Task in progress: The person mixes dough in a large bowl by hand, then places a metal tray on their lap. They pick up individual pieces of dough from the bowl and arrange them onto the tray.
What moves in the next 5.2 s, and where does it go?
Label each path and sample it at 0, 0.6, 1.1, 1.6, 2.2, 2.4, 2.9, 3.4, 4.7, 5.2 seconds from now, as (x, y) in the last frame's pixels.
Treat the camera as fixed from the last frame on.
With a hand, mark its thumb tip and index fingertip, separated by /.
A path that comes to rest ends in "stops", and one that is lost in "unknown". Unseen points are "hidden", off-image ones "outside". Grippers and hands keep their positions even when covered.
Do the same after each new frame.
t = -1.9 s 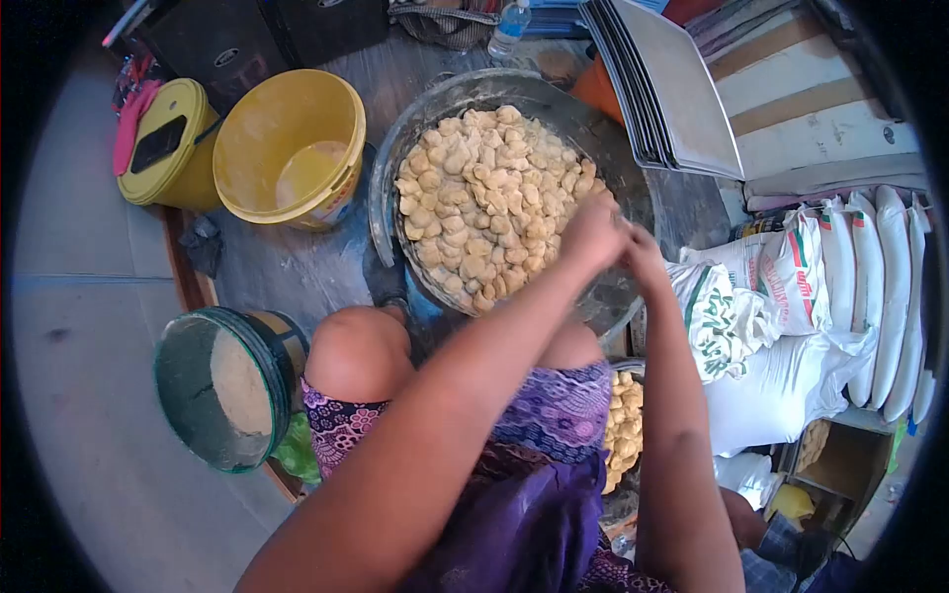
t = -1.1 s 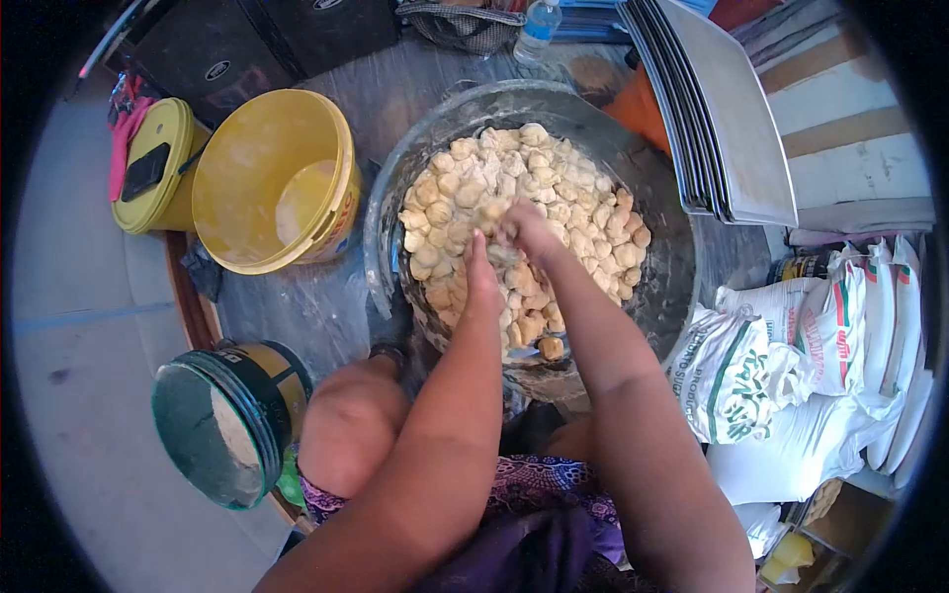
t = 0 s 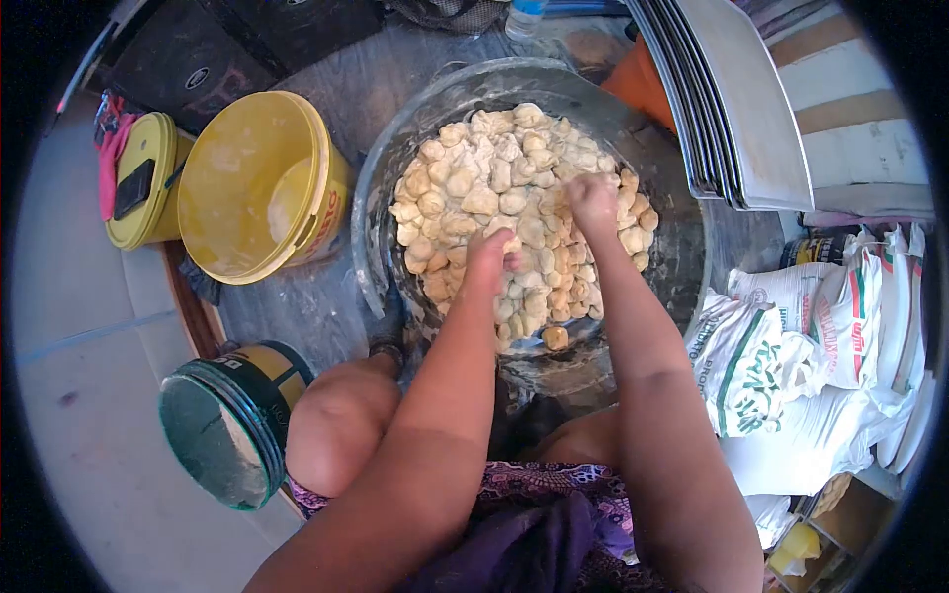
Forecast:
left hand: (512, 227)/(508, 227) (547, 292)/(534, 266) (534, 263)/(510, 238) (499, 253)/(463, 252) (514, 245)/(479, 233) (590, 337)/(582, 316) (524, 256)/(483, 232) (447, 267)/(415, 274) (527, 264)/(487, 273) (488, 268)/(482, 279)
right hand: (567, 182)/(578, 176) (561, 205)/(587, 173) (554, 244)/(569, 208) (509, 288)/(512, 245) (523, 290)/(531, 272) (589, 214)/(613, 197) (512, 214)/(515, 195) (522, 265)/(513, 242) (613, 244)/(627, 242) (581, 268)/(592, 256)

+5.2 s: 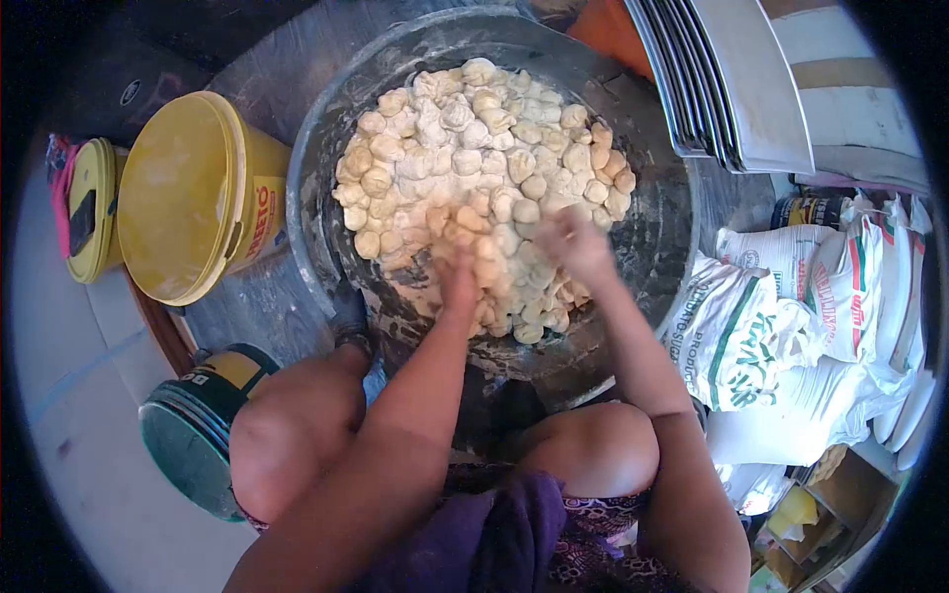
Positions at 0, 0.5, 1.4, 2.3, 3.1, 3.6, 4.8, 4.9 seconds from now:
left hand: (447, 245)/(443, 255) (433, 243)/(451, 254) (525, 256)/(524, 252) (432, 239)/(410, 254) (516, 207)/(509, 212) (496, 210)/(500, 216) (500, 216)/(499, 219) (494, 220)/(493, 223)
right hand: (548, 239)/(561, 224) (517, 262)/(553, 240) (554, 182)/(577, 174) (535, 299)/(552, 262) (549, 212)/(559, 196) (541, 206)/(578, 211) (572, 168)/(576, 164) (557, 182)/(576, 174)

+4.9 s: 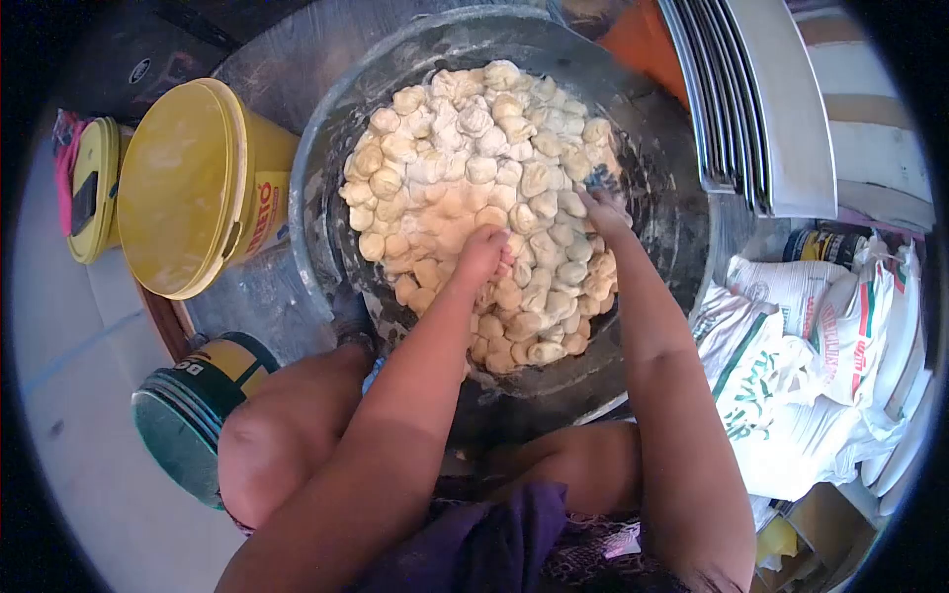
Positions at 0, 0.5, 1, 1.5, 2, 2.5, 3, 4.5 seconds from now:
left hand: (505, 232)/(504, 234) (492, 227)/(497, 234) (509, 243)/(514, 246) (519, 235)/(520, 216) (520, 214)/(527, 215) (510, 205)/(501, 208) (559, 306)/(547, 292) (510, 259)/(509, 226)
right hand: (573, 197)/(594, 189) (558, 213)/(575, 205) (580, 229)/(584, 221) (600, 217)/(570, 196) (534, 251)/(525, 214) (517, 188)/(557, 151) (576, 171)/(587, 163) (530, 237)/(529, 229)

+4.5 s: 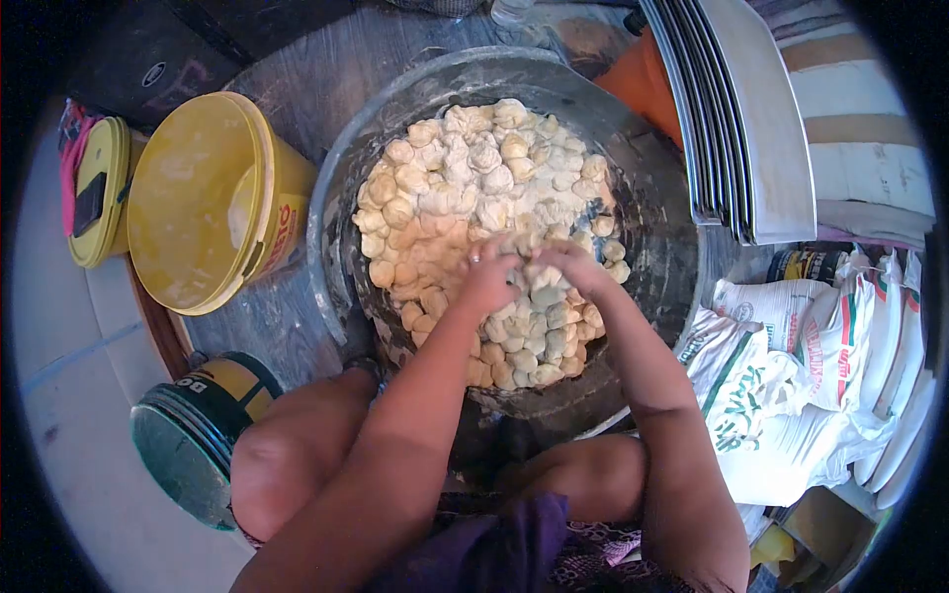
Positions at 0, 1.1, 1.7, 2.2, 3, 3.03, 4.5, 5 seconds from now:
left hand: (515, 288)/(514, 257) (506, 261)/(478, 253) (519, 307)/(523, 278) (531, 290)/(517, 262) (518, 292)/(501, 259) (518, 293)/(501, 258) (527, 288)/(499, 270) (518, 299)/(484, 254)
right hand: (535, 268)/(532, 260) (586, 228)/(599, 209) (557, 250)/(571, 206) (541, 287)/(545, 275) (547, 256)/(549, 245) (553, 251)/(559, 236) (615, 206)/(629, 203) (554, 284)/(576, 248)

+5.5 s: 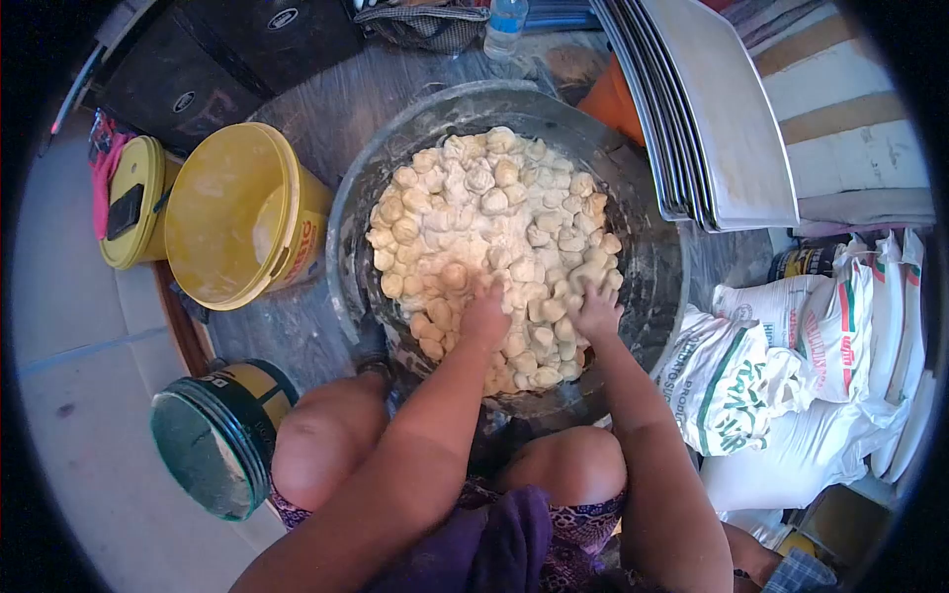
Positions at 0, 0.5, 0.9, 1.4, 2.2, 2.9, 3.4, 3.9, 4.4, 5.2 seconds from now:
pile of floured dough pieces: (495, 256) (495, 256) (498, 256) (497, 255) (503, 279) (496, 258) stops
left hand: (507, 318)/(498, 279) (548, 277)/(553, 271) (488, 296)/(447, 284) (550, 260)/(539, 264) (591, 330)/(570, 317) (477, 327)/(470, 324) (476, 311)/(448, 331) (460, 305)/(435, 319) (511, 310)/(488, 299) (556, 332)/(541, 315)
right hand: (555, 315)/(572, 281) (534, 302)/(561, 272) (507, 358)/(509, 319) (524, 334)/(541, 303) (516, 378)/(544, 362) (476, 375)/(505, 346) (538, 336)/(578, 338) (558, 277)/(590, 272) (564, 297)/(605, 282) (546, 318)/(556, 296)

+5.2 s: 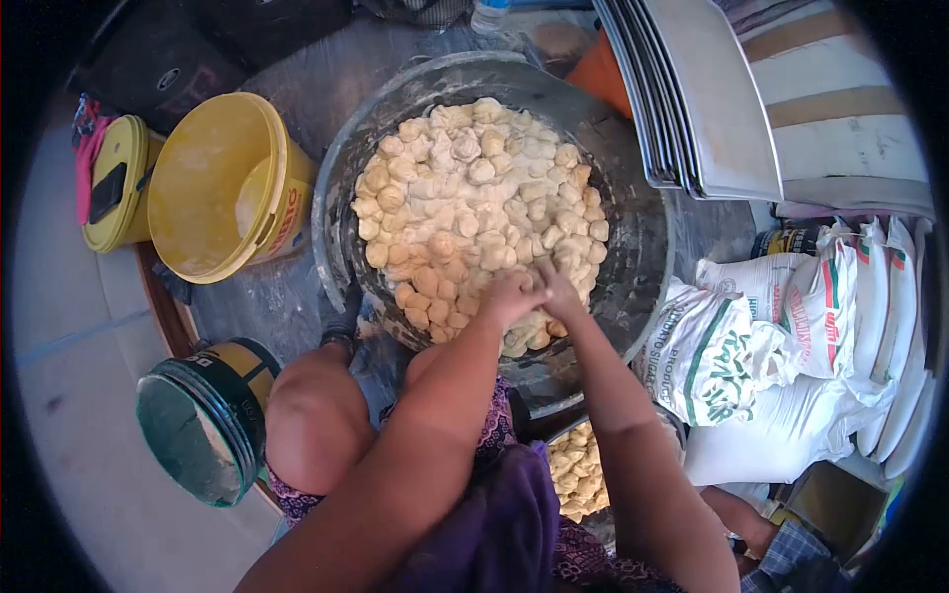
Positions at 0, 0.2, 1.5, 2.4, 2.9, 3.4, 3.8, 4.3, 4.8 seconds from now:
large dark gray basin: (494, 233) (494, 233) (495, 240) (498, 212) (515, 229) (533, 247) (539, 244) (550, 254) (541, 252)
pile of floured dough pieces: (480, 224) (482, 225) (497, 296) stops
left hand: (542, 299)/(526, 283) (543, 311)/(538, 294) (250, 476)/(236, 438) (444, 480)/(445, 449) (415, 516)/(407, 478) (382, 430)/(370, 390) (323, 368)/(313, 331) (367, 341)/(369, 291) (341, 354)/(336, 304)
right hand: (531, 285)/(541, 264) (581, 304)/(589, 284) (474, 426)/(483, 404) (563, 367)/(555, 357) (610, 378)/(599, 365) (508, 363)/(524, 341) (361, 356)/(358, 303) (390, 360)/(396, 307) (384, 357)/(379, 309)

